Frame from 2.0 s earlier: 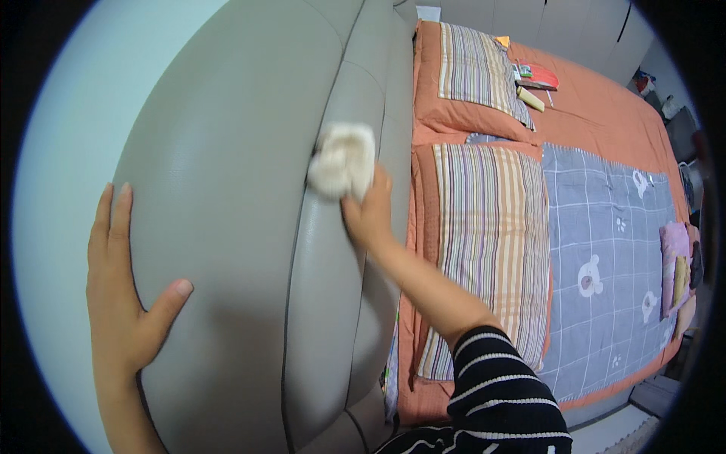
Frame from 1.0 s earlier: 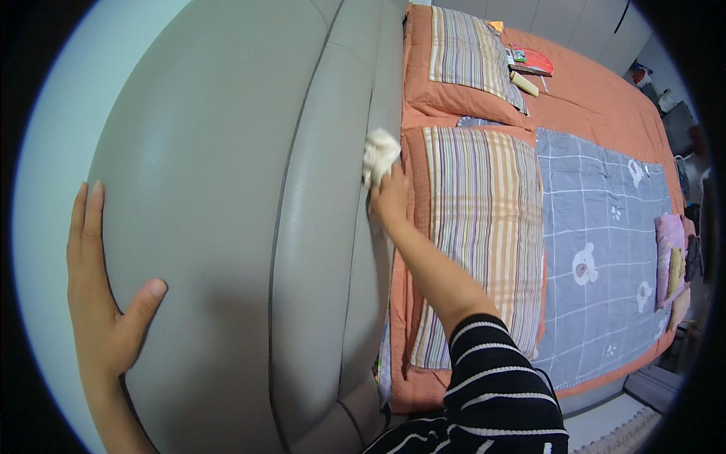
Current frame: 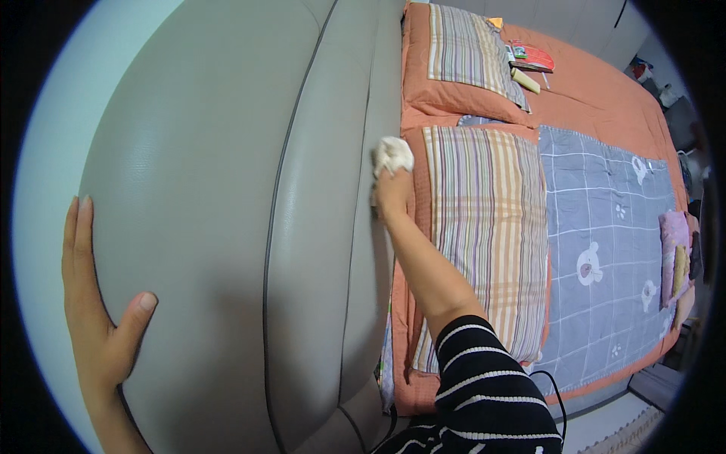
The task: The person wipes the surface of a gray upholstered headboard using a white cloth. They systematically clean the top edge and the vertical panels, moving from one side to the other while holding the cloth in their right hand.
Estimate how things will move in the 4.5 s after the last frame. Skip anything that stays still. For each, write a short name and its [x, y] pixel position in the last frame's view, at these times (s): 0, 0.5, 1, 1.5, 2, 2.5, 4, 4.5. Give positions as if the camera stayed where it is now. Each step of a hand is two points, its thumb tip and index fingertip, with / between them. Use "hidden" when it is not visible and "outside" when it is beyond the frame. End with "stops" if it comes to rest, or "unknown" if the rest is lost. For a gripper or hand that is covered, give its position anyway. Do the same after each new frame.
white cleaning cloth: [391, 159] [85, 149] [322, 75] [71, 188] [329, 35] [111, 78] [314, 54] [376, 120]
left hand: [151, 294]/[93, 205] [154, 299]/[88, 208] [151, 299]/[87, 204] [154, 301]/[94, 209] [152, 299]/[89, 207] [153, 306]/[83, 218] [153, 302]/[85, 215] [155, 304]/[86, 211]
right hand: [382, 169]/[387, 168] [104, 195]/[90, 142] [324, 98]/[324, 83] [92, 189]/[75, 164] [322, 32]/[329, 34] [133, 71]/[123, 50] [293, 90]/[299, 61] [374, 129]/[380, 122]

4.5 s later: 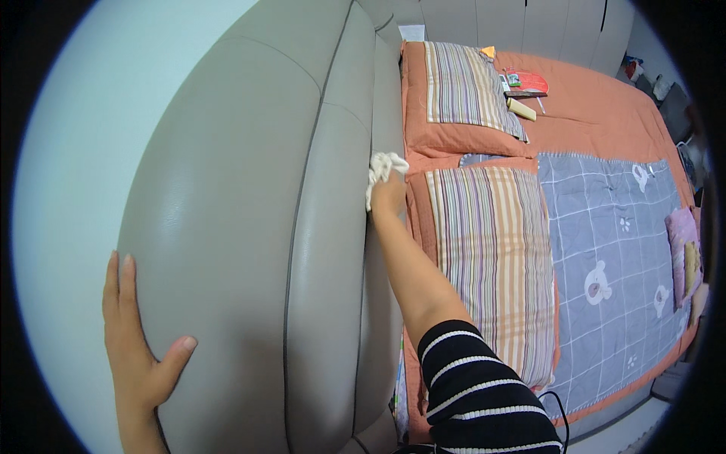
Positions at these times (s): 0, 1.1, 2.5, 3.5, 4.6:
white cleaning cloth: [383, 170] [369, 153] [311, 236] [334, 272] [340, 115]
right hand: [382, 179]/[387, 172] [365, 189]/[362, 168] [323, 262]/[309, 250] [331, 231]/[325, 214] [333, 110]/[335, 100]

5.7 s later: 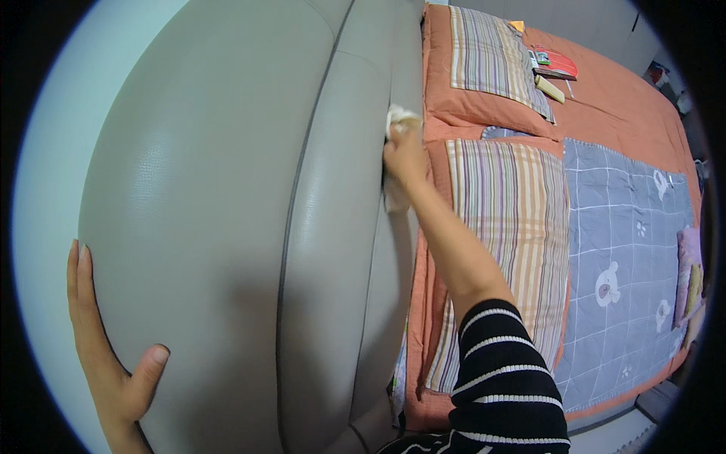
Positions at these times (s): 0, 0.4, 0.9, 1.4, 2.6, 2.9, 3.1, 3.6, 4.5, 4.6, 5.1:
white cleaning cloth: [398, 134] [382, 343] [401, 137] [393, 318] [426, 142] [427, 215] [406, 317] [384, 60] [402, 90] [402, 79] [377, 338]
right hand: [391, 145]/[390, 131] [387, 337]/[377, 322] [392, 145]/[393, 125] [405, 308]/[401, 289] [420, 141]/[427, 140] [423, 198]/[424, 209] [401, 301]/[403, 302] [384, 96]/[378, 73] [400, 105]/[395, 87] [395, 106]/[392, 89] [371, 358]/[368, 338]

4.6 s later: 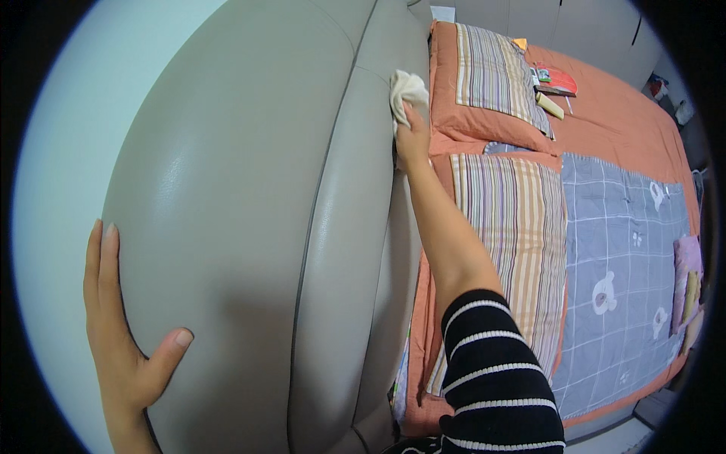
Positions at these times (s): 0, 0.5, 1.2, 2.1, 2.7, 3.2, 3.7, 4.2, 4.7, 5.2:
white cleaning cloth: [407, 96] [381, 340] [360, 127] [347, 8] [294, 121] outside [198, 143] [149, 104] [180, 357] [116, 284]
left hand: [192, 333]/[115, 231] [190, 328]/[113, 229] [192, 330]/[115, 228] [186, 337]/[116, 233] [184, 332]/[113, 235] [192, 329]/[116, 235] [188, 331]/[115, 238] [195, 315]/[125, 235] outside outside
right hand: [401, 122]/[398, 105] [374, 359]/[371, 341] [350, 172]/[334, 147] [336, 37]/[325, 15] [303, 143]/[296, 114] [222, 13]/[229, 11] [182, 92]/[184, 85] [150, 125]/[152, 120] [158, 358]/[137, 325] [126, 309]/[117, 296]

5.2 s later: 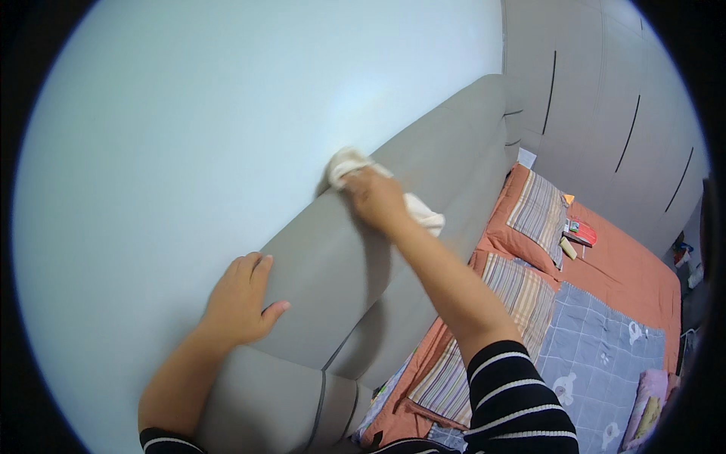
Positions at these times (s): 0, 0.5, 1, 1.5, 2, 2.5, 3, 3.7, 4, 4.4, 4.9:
white cleaning cloth: [361, 176] [392, 191] [321, 227] [348, 194] [376, 226] [322, 297] [443, 147] [368, 236] [427, 146] [339, 245] [392, 157]
left hand: [283, 305]/[269, 261] [291, 303]/[288, 259] [299, 310]/[298, 263] [298, 307]/[297, 261] [297, 303]/[292, 275] [297, 306]/[293, 274] [295, 311]/[290, 277] [290, 311]/[288, 276] [294, 311]/[290, 277] stops
right hand: [355, 188]/[346, 180] [394, 151]/[392, 136] [326, 257]/[306, 248] [348, 216]/[334, 193] [399, 223]/[395, 196] [333, 324]/[320, 306] [427, 160]/[441, 149] [382, 246]/[392, 222] [419, 144]/[433, 139] [328, 275]/[322, 253] [374, 152]/[381, 152]

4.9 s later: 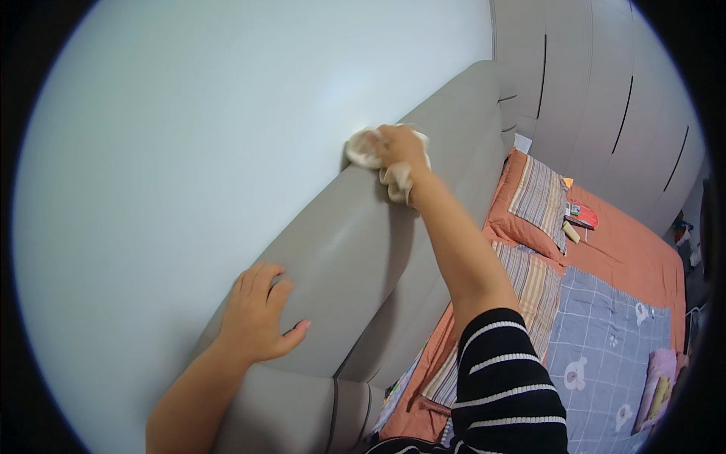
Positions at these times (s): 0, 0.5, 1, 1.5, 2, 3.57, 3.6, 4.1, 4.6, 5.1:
white cleaning cloth: [380, 153] [337, 243] [440, 197] [358, 316] [357, 239] [442, 219] [443, 219] [387, 332] [417, 255] [384, 320]
left hand: [297, 323]/[288, 287] [285, 329]/[266, 299] [299, 331]/[285, 281] [288, 330]/[282, 279] [290, 330]/[283, 278] [283, 330]/[282, 278] [283, 330]/[282, 278] [291, 324]/[291, 276] [360, 279]/[370, 219] [355, 276]/[364, 218]
right hand: [361, 149]/[368, 149] [372, 210]/[370, 203] [423, 214]/[435, 201] [366, 305]/[376, 281] [350, 271]/[351, 245] [438, 219]/[450, 213] [434, 219]/[446, 214] [382, 342]/[383, 335] [406, 268]/[416, 264] [393, 326]/[410, 309]

